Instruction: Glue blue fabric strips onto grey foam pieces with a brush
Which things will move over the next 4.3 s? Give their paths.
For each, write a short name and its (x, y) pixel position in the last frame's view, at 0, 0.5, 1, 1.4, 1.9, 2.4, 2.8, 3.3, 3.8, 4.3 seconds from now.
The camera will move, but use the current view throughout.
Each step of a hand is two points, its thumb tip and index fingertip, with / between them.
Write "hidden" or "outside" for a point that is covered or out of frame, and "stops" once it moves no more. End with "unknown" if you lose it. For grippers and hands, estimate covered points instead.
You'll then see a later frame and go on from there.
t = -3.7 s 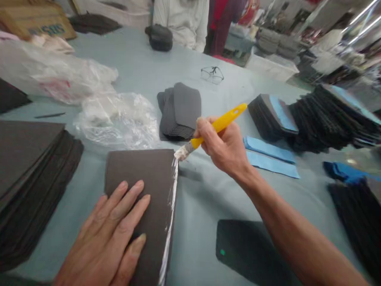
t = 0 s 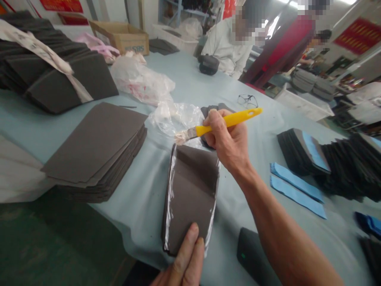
yellow-handled glue brush: (218, 125) (207, 170) (235, 135) (222, 138) (284, 180) outside outside outside outside outside
grey foam piece: (192, 197) (192, 197) (192, 197) (192, 197) (192, 197) (192, 197) (199, 186) (253, 238) outside outside
right hand: (208, 106)/(206, 129) (186, 164)/(194, 176) (231, 117)/(220, 134) (216, 123)/(208, 139) unknown

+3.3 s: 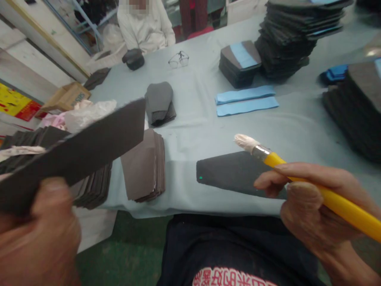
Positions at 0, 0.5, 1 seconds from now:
yellow-handled glue brush: (310, 191) outside (332, 190)
grey foam piece: (179, 166) (235, 175) (244, 183)
right hand: (283, 173)/(268, 170) (326, 177)/(348, 187) (289, 180)/(309, 188)

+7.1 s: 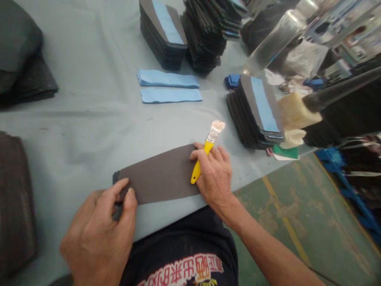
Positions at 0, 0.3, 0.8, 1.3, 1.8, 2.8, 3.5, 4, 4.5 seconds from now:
yellow-handled glue brush: (205, 153) (212, 152) (208, 149) (209, 151) (221, 155) (201, 158) (205, 157) (186, 142) (199, 145)
grey foam piece: (161, 175) (166, 176) (167, 173) (171, 173) (164, 173) stops
right hand: (204, 161)/(192, 159) (204, 165)/(195, 161) (204, 164)/(191, 157) (205, 165)/(192, 158) (210, 159)/(203, 159) (180, 172)/(187, 157) (185, 167)/(190, 151) (169, 156)/(169, 141) (183, 156)/(186, 141)

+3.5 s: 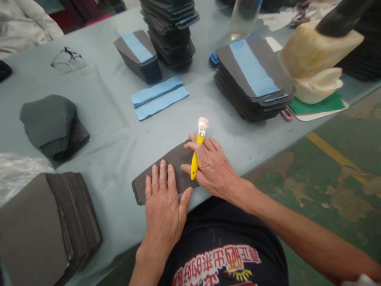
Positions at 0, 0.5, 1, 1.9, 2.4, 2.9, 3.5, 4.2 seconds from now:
yellow-handled glue brush: (198, 149) (177, 142) (187, 140) (146, 179) (148, 175) (151, 173) (154, 170) (230, 139)
left hand: (187, 187)/(171, 165) (193, 189)/(171, 165) (196, 188)/(173, 165) (205, 188)/(187, 164) (207, 185)/(190, 160) (203, 185)/(187, 161) (202, 187)/(185, 162) (198, 185)/(181, 160)
right hand: (181, 164)/(182, 149) (166, 158)/(162, 146) (178, 155)/(177, 141) (131, 174)/(145, 185) (135, 172)/(143, 183) (139, 170)/(144, 179) (141, 169)/(145, 178) (225, 123)/(222, 143)

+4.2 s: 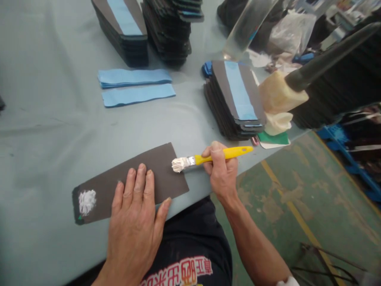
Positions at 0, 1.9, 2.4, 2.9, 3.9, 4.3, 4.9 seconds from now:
yellow-handled glue brush: (213, 156) (234, 165) (314, 180) outside (366, 162) (333, 188) (341, 185)
right hand: (212, 140)/(203, 158) (204, 181)/(208, 176) unknown

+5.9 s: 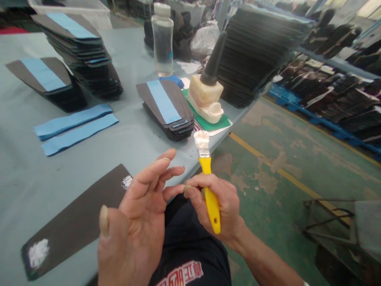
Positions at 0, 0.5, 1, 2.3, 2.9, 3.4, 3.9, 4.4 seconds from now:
yellow-handled glue brush: (208, 181) (237, 177) (252, 176) (130, 144) (122, 127) (116, 126) stops
light blue fabric strip: (80, 133) (80, 133) (80, 133) (95, 127) (91, 131) stops
left hand: (105, 197)/(161, 167) (137, 173)/(157, 174) unknown
right hand: (188, 185)/(187, 193) (225, 175)/(224, 185) (232, 175)/(232, 175) (117, 147)/(121, 153) (108, 134)/(113, 137) (113, 134)/(106, 131) stops

